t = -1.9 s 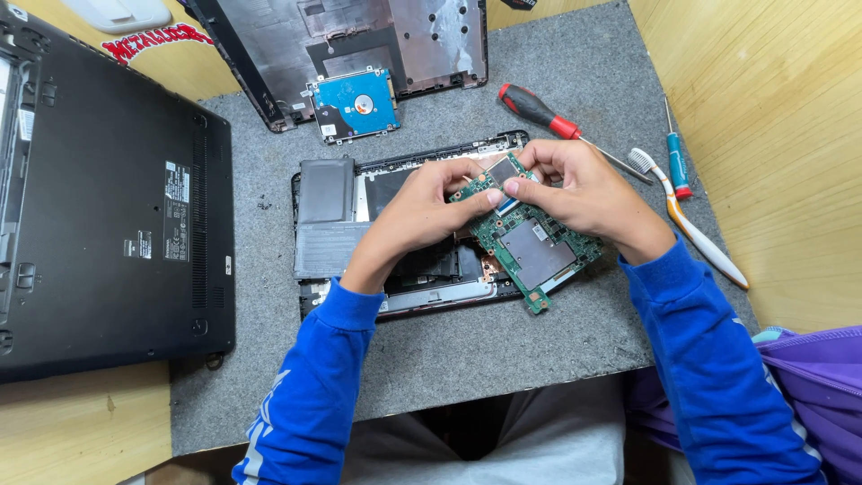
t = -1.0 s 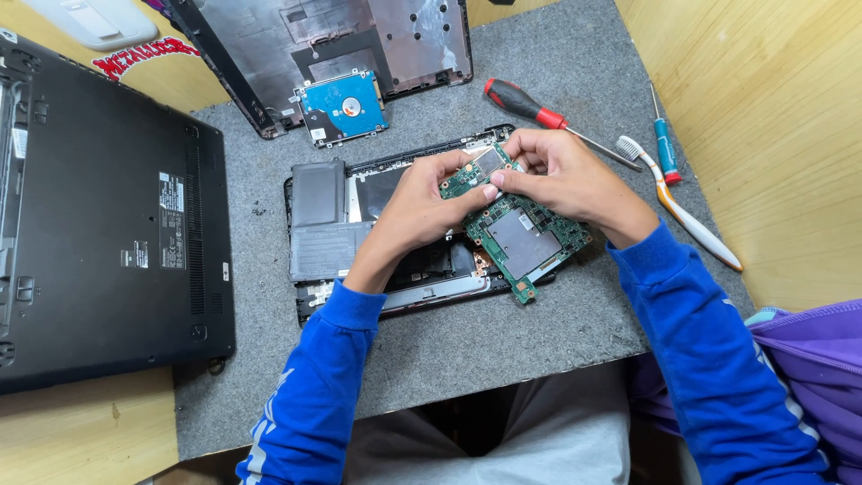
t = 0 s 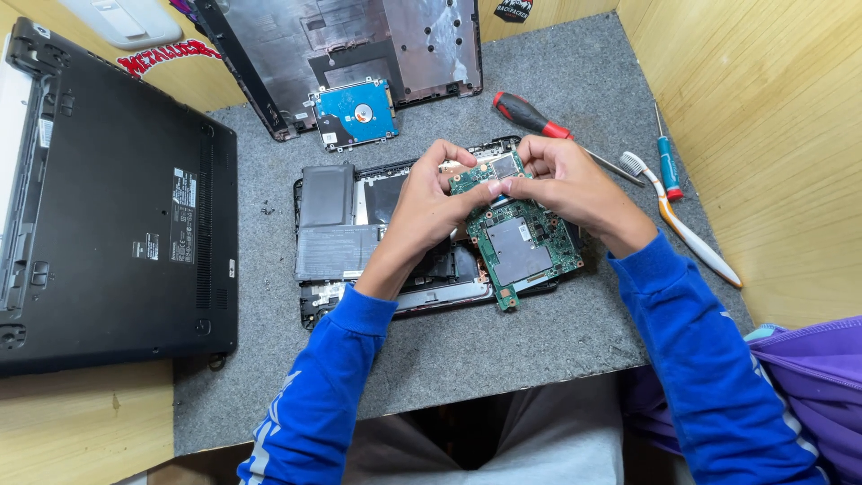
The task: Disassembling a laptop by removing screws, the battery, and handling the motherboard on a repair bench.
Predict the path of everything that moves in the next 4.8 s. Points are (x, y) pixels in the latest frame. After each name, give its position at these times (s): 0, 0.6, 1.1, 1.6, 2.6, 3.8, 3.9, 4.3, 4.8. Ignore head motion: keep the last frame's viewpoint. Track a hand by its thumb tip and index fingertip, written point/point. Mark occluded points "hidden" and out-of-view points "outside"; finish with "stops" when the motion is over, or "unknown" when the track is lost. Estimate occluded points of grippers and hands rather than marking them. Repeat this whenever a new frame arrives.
green laptop motherboard: (515, 230) (511, 228) (512, 229) (514, 235) (511, 238) (498, 261) stops
left hand: (500, 189)/(481, 164) (485, 193)/(478, 164) (490, 198)/(487, 167) (488, 201)/(484, 171) (493, 194)/(493, 183) (493, 217)/(498, 192) (493, 213)/(498, 188) (499, 215)/(505, 188) (491, 221)/(500, 191)
right hand: (501, 185)/(513, 178) (500, 183)/(517, 179) (493, 190)/(511, 183) (499, 194)/(512, 187) (513, 197)/(516, 183) (512, 219)/(510, 179) stops

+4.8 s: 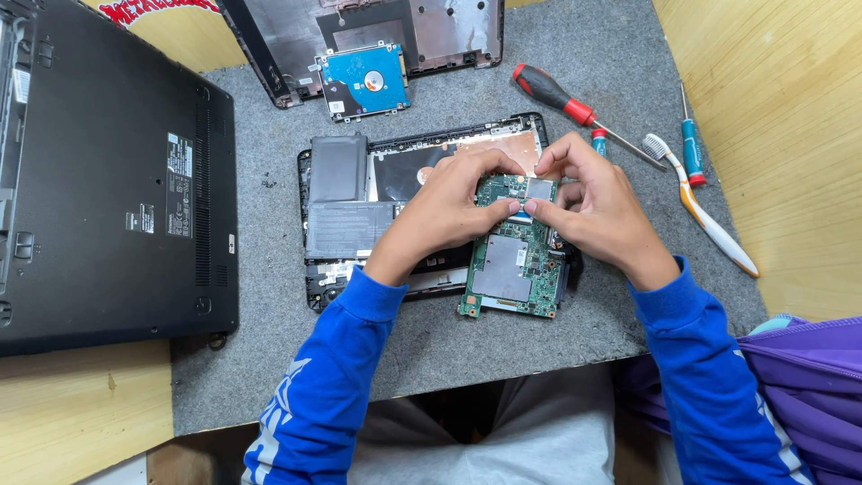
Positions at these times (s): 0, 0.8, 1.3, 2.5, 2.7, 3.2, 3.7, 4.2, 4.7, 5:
green laptop motherboard: (516, 247) (513, 253) (512, 260) (512, 223) (517, 196) (538, 164) (504, 143) (485, 127) (489, 129) (497, 136)
left hand: (513, 204)/(523, 171) (517, 213)/(528, 184) (510, 228)/(511, 197) (498, 162)/(501, 144) (473, 142)/(474, 129) (496, 172)/(514, 141) (503, 159)/(507, 144) (472, 124)/(476, 136) (485, 134)/(478, 142) (499, 139)/(474, 123)
right hand: (532, 205)/(538, 170) (525, 216)/(534, 177) (521, 221)/(527, 187) (560, 152)/(544, 153) (568, 149)/(545, 151) (577, 106)/(585, 78) (583, 81)/(588, 62) (531, 218)/(536, 202) (515, 185)/(523, 185) (515, 184)/(519, 191)

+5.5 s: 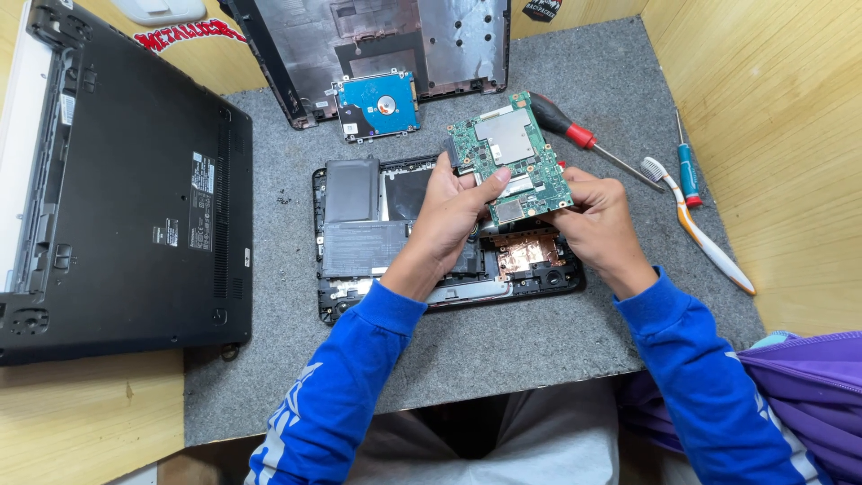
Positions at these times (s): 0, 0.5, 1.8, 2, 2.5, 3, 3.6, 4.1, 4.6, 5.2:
green laptop motherboard: (512, 162) (508, 151) (517, 151) (515, 148) (526, 154) (523, 147) (535, 152) (528, 146) (532, 151) (535, 148)
left hand: (511, 170)/(484, 148) (514, 168)/(452, 121) (529, 192)/(482, 132) (526, 189)/(482, 131) (534, 194)/(497, 133) (532, 197)/(493, 135) (521, 197)/(500, 143) (515, 193)/(483, 137) (521, 203)/(475, 143) (523, 207)/(485, 140)
right hand: (531, 204)/(524, 203) (521, 205)/(527, 209) (529, 227)/(537, 217) (544, 207)/(546, 186) (537, 203)/(560, 158) (535, 203)/(569, 151) (537, 202)/(542, 202) (535, 189)/(534, 186) (532, 197)/(539, 169) (532, 195)/(545, 162)

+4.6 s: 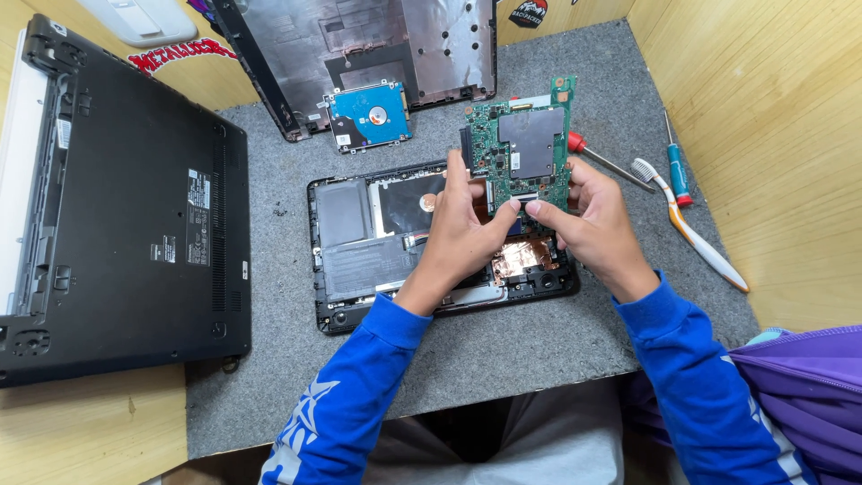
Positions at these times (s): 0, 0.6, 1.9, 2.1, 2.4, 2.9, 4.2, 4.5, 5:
left hand: (513, 207)/(466, 149) (515, 210)/(475, 145) (514, 203)/(490, 143) (523, 208)/(484, 145) (521, 210)/(485, 143) (511, 198)/(486, 147) (511, 198)/(502, 152) (506, 203)/(495, 157) (527, 200)/(455, 118)

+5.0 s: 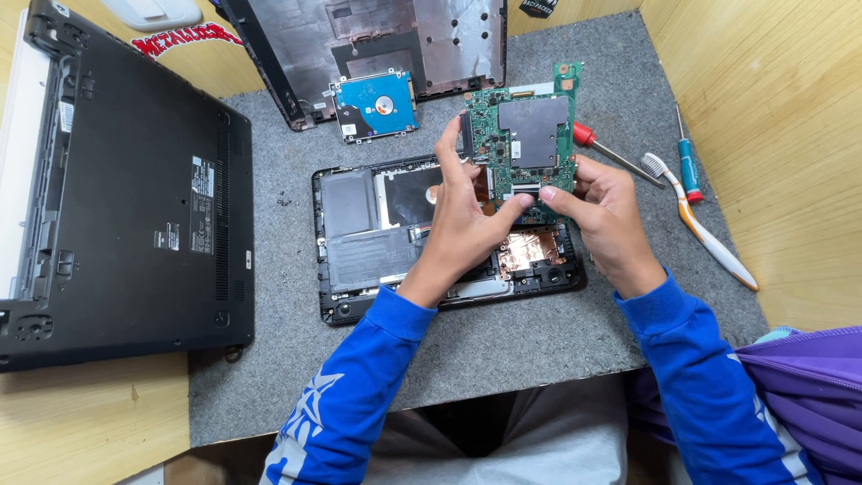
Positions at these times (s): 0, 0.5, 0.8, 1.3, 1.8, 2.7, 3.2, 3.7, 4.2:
green laptop motherboard: (524, 150) (526, 148) (529, 153) (534, 150) (530, 150) (535, 148) (534, 144) (524, 188) (518, 175)
left hand: (535, 193)/(463, 108) (532, 192)/(473, 115) (530, 193)/(475, 121) (530, 200)/(474, 111) (535, 188)/(478, 117) (524, 192)/(499, 132) (516, 187)/(493, 137) (497, 174)/(478, 125) (488, 170)/(472, 124)
right hand: (530, 186)/(528, 169) (536, 180)/(525, 168) (534, 180)/(524, 167) (537, 189)/(529, 167) (538, 185)/(528, 164) (528, 190)/(527, 169) (540, 179)/(548, 143) (561, 174)/(562, 144) (565, 173)/(564, 140)

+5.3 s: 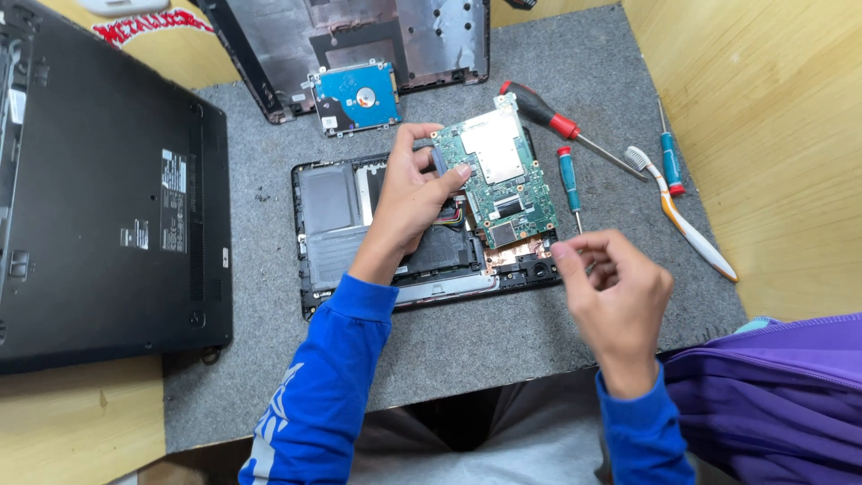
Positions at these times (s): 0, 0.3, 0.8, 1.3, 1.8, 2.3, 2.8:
green laptop motherboard: (497, 172) (503, 181) stops
left hand: (469, 168)/(444, 130) (475, 174)/(454, 132) (472, 176)/(455, 135) (472, 175)/(454, 135) (476, 180)/(462, 138) (478, 183)/(466, 136) (481, 182)/(469, 130)
right hand: (559, 243)/(566, 241) (540, 257)/(545, 257) (538, 265)/(539, 264) (528, 262)/(534, 266) (542, 247)/(544, 250) (538, 245)/(539, 252) (538, 244)/(537, 249)

